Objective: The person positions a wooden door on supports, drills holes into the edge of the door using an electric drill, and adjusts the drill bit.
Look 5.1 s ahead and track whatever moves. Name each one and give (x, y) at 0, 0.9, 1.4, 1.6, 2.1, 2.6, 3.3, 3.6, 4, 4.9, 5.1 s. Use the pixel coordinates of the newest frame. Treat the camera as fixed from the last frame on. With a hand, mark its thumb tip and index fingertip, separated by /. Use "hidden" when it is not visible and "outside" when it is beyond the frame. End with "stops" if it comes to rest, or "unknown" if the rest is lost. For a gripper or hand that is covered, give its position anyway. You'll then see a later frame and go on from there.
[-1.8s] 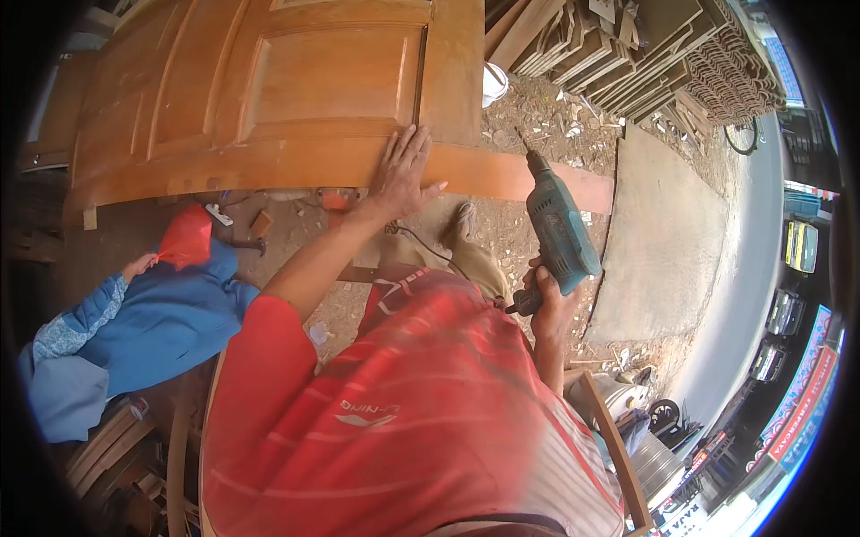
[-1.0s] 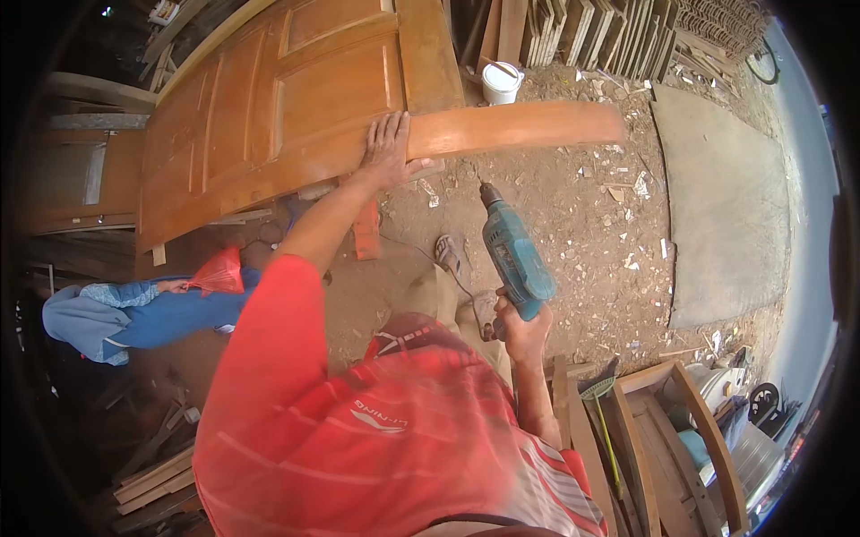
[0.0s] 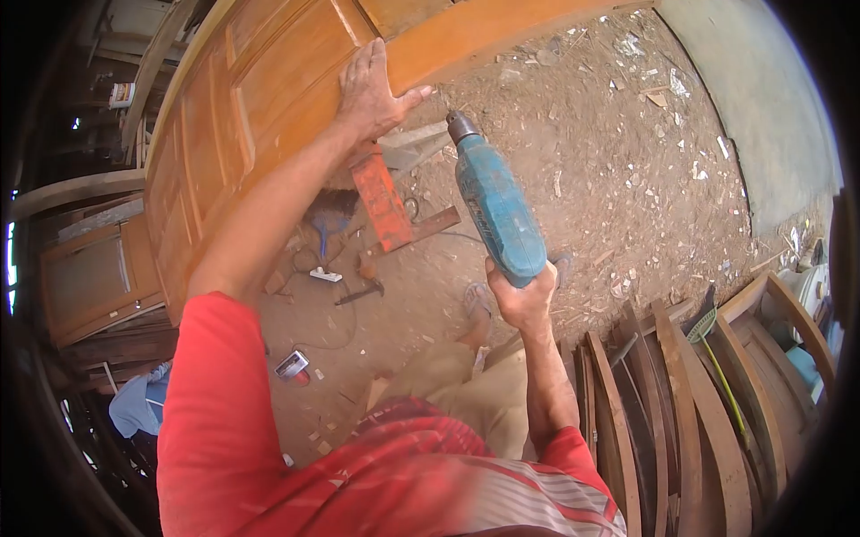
teal electric drill: (496, 204) (485, 203) (506, 198) (501, 199) (494, 204) (494, 204) (494, 207) (493, 205) (487, 226) (482, 204) (479, 204)
right hand: (493, 263)/(501, 246) (481, 265)/(497, 231) (495, 251)/(499, 234) (491, 250)/(493, 232) (485, 259)/(491, 246) (484, 260)/(490, 244) (483, 259)/(488, 242) (482, 261)/(482, 247) (481, 267)/(485, 250) (481, 250)/(519, 197) (476, 258)/(517, 198)

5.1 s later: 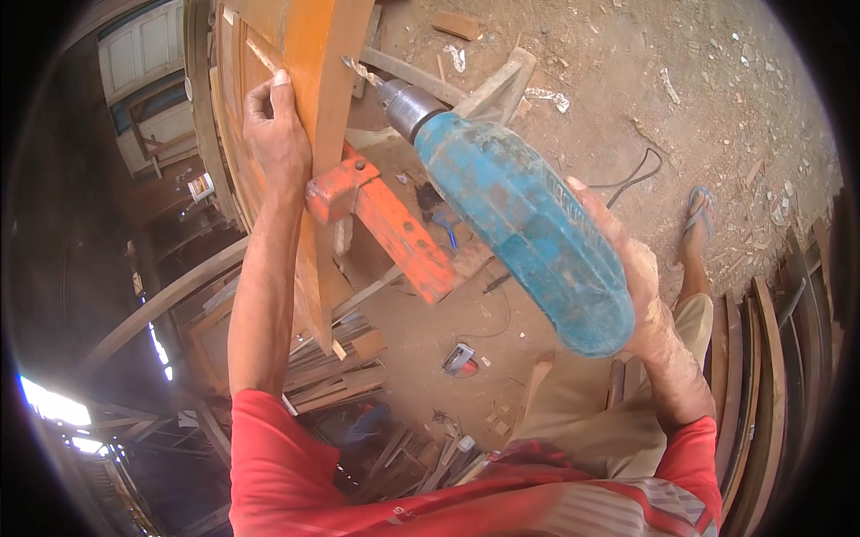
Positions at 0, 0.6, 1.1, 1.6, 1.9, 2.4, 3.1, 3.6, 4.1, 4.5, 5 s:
teal electric drill: (520, 215) (506, 226) (529, 215) (536, 208) (540, 204) (538, 207) (536, 206) (531, 206) (538, 204) (546, 211) (544, 210)
right hand: (546, 303)/(584, 180) (543, 306)/(566, 193) (554, 301)/(576, 197) (562, 274)/(576, 185) (566, 275)/(579, 181) (568, 274)/(583, 175) (564, 270)/(574, 190) (559, 277)/(575, 194) (559, 278)/(572, 205) (565, 288)/(579, 214) (550, 286)/(565, 215)

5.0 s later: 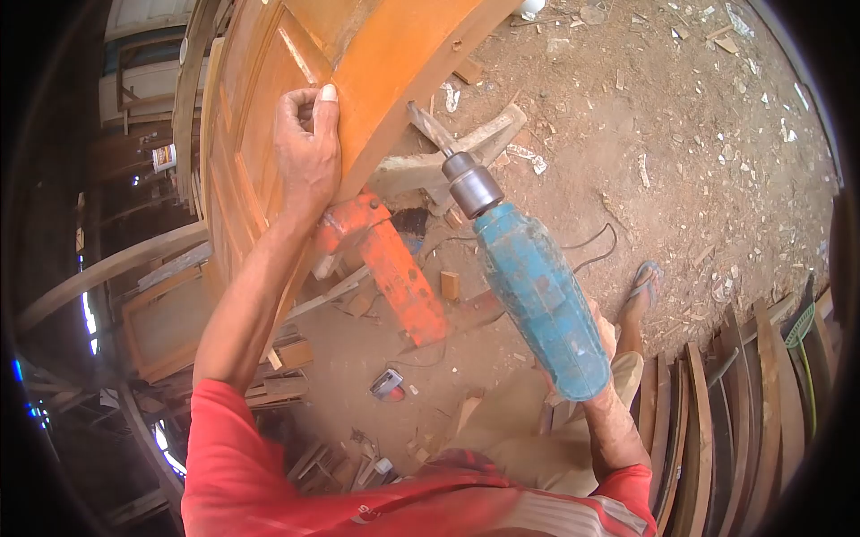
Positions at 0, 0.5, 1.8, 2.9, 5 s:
teal electric drill: (537, 286) (532, 290) (521, 284) (522, 272) hidden
left hand: (330, 90)/(323, 98) (332, 73)/(318, 72) outside outside unknown
right hand: (530, 346)/(556, 294) (533, 352)/(558, 299) (531, 346)/(567, 265) (533, 316)/(559, 252) unknown

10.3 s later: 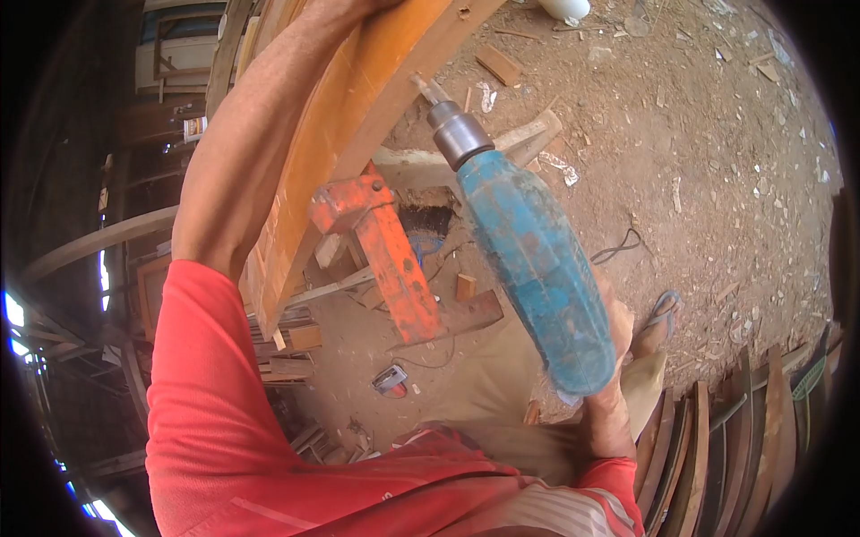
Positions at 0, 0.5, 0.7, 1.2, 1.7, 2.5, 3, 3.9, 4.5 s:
teal electric drill: (530, 257) (530, 254) (530, 253) (531, 250) (524, 238) (522, 234) stops

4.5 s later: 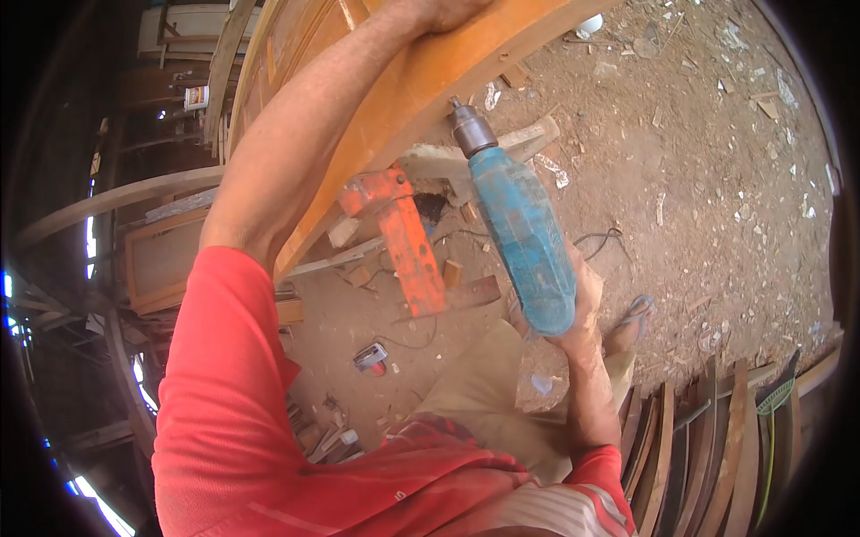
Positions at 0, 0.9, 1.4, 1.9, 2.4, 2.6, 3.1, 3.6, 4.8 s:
teal electric drill: (520, 231) (519, 232) (518, 231) (537, 293) (527, 278) (519, 246) (516, 246) (525, 237) (529, 284)
left hand: outside outside outside outside outside (389, 19)/(392, 30) (483, 182)/(496, 186) (497, 178)/(505, 182) (453, 203)/(492, 198)
right hand: (527, 281)/(550, 234) (525, 287)/(545, 238) (523, 294)/(541, 249) (530, 350)/(536, 331) (523, 352)/(545, 313) (519, 322)/(551, 266) (524, 307)/(547, 257) (528, 297)/(541, 258) (528, 356)/(549, 321)

